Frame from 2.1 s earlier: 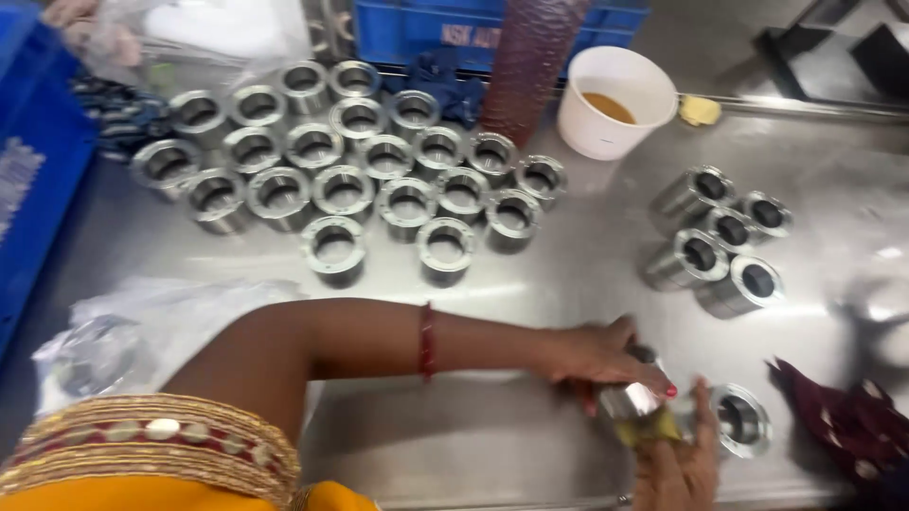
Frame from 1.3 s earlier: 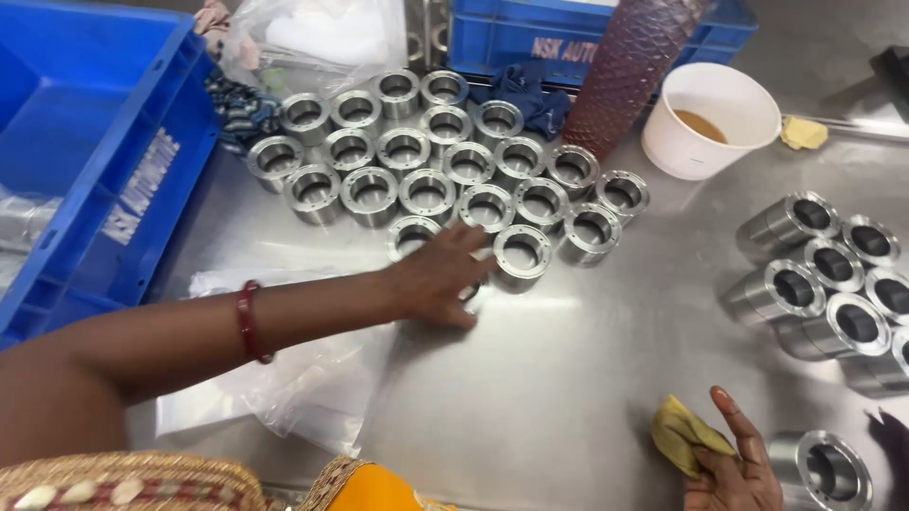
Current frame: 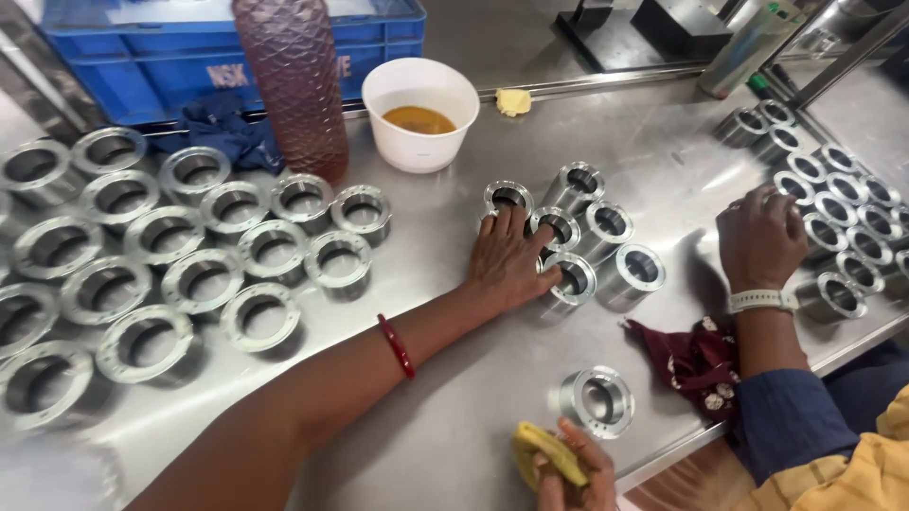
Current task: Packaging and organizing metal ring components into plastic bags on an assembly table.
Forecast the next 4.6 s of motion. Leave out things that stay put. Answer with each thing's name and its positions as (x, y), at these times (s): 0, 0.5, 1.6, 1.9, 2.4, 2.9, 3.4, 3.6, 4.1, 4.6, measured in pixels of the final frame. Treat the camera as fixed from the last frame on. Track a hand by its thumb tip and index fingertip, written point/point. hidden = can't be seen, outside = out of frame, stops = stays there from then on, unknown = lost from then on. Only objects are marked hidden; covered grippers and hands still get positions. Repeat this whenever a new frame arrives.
yellow wiping cloth: (548, 454) (590, 476) (444, 472) (536, 478) (479, 479) (489, 510) outside outside (579, 509) (569, 508)
flanged steel ring: (487, 332) (415, 445) outside outside outside stops
flanged steel ring: (507, 204) (405, 364) outside outside outside outside (271, 431) stops
flanged steel ring: (554, 230) (483, 390) (483, 390) (483, 390) (483, 390) (483, 390) (472, 429) outside (389, 406) (330, 369)
flanged steel ring: (565, 282) (491, 476) (491, 476) (491, 476) (491, 476) (491, 476) (491, 476) (491, 476) (491, 476) (481, 497)
left hand: (557, 275)/(543, 237) (456, 469)/(448, 358) outside/(408, 466) (281, 454)/(288, 417) (457, 420)/(440, 402) outside/(396, 451) (473, 460)/(509, 403) (462, 482)/(447, 437) (406, 417)/(449, 356) outside/(522, 431)
right hand: (546, 457)/(564, 430) (585, 480)/(629, 438) (454, 500)/(449, 403) (559, 483)/(547, 421) (492, 498)/(516, 412) outside/(494, 438) (575, 509)/(592, 459) outside/(490, 426) outside/(609, 445) outside/(604, 455)

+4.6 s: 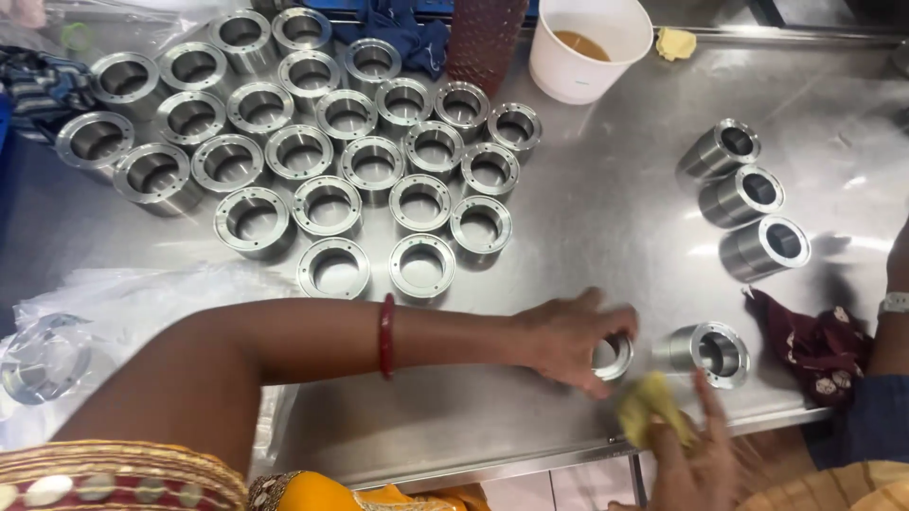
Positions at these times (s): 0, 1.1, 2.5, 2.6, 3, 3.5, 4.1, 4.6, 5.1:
yellow wiping cloth: (650, 409) (627, 415) (594, 397) (561, 355) (670, 416) (575, 374) (722, 420) (652, 405) (672, 327)
flanged steel ring: (606, 353) (534, 157) stops
flanged steel ring: (723, 148) (716, 144) (559, 379) (568, 361) (528, 211) stops
flanged steel ring: (744, 196) (725, 188) (605, 340) (605, 340) (605, 340) (598, 379) (479, 262) stops
flanged steel ring: (707, 355) (707, 355) (707, 355) (707, 355) (707, 355) (707, 355) (707, 355) (650, 368) (602, 198)
left hand: (604, 394)/(620, 335) (704, 183)/(709, 141) (569, 409)/(580, 347) (575, 408)/(595, 340) (543, 329)/(610, 299) (596, 401)/(591, 337) (596, 341)/(645, 306) (666, 384)/(638, 341) (590, 255)/(645, 209)
right hand: (655, 416)/(694, 373) (644, 405)/(646, 389) (588, 394)/(594, 334) (585, 392)/(599, 327) (686, 418)/(724, 384) (607, 410)/(626, 328) (747, 427)/(771, 383) (662, 400)/(709, 339) (705, 329)/(723, 282)

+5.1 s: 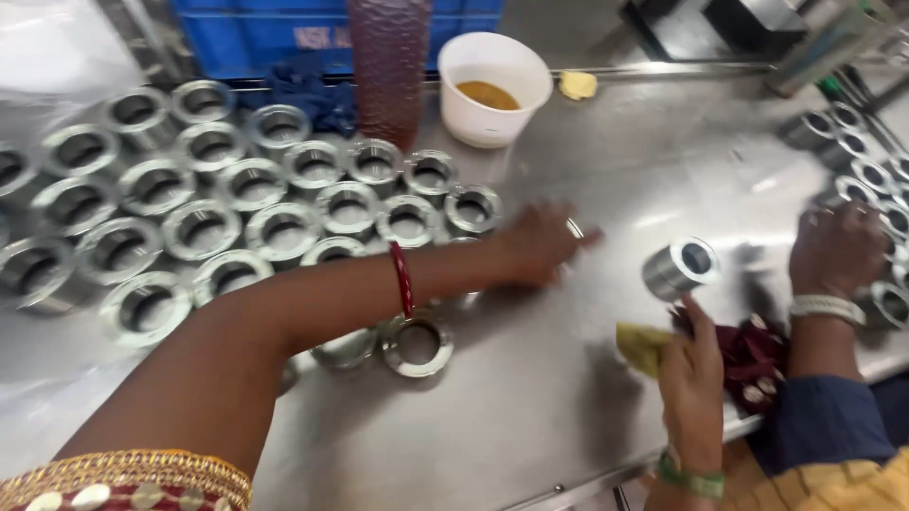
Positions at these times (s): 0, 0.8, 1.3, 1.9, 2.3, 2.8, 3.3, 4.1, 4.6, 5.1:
yellow wiping cloth: (643, 348) (617, 372) (611, 388) (649, 217) stops
maroon patterned cloth: (748, 359) (748, 359) (748, 359) (712, 332) (729, 332) (530, 365) (456, 425) (457, 425) (564, 272) (692, 338)
flanged steel ring: (682, 267) (571, 316) (596, 366) (553, 208) stops
flanged steel ring: (564, 236) (515, 169) stops
left hand: (559, 287)/(603, 240) (582, 348)/(578, 303) (583, 394)/(619, 340) (508, 225)/(531, 210) (373, 271)/(386, 243) (185, 389)/(220, 343) (64, 433)/(70, 374) (69, 299)/(70, 274) unknown
right hand: (672, 348)/(682, 302) (623, 369)/(645, 327) (623, 375)/(625, 319) (715, 318)/(745, 301) (688, 331)/(691, 347) (517, 372)/(537, 343) (463, 415)/(507, 372) (471, 410)/(506, 378) (559, 270)/(578, 242) (702, 318)/(740, 314)

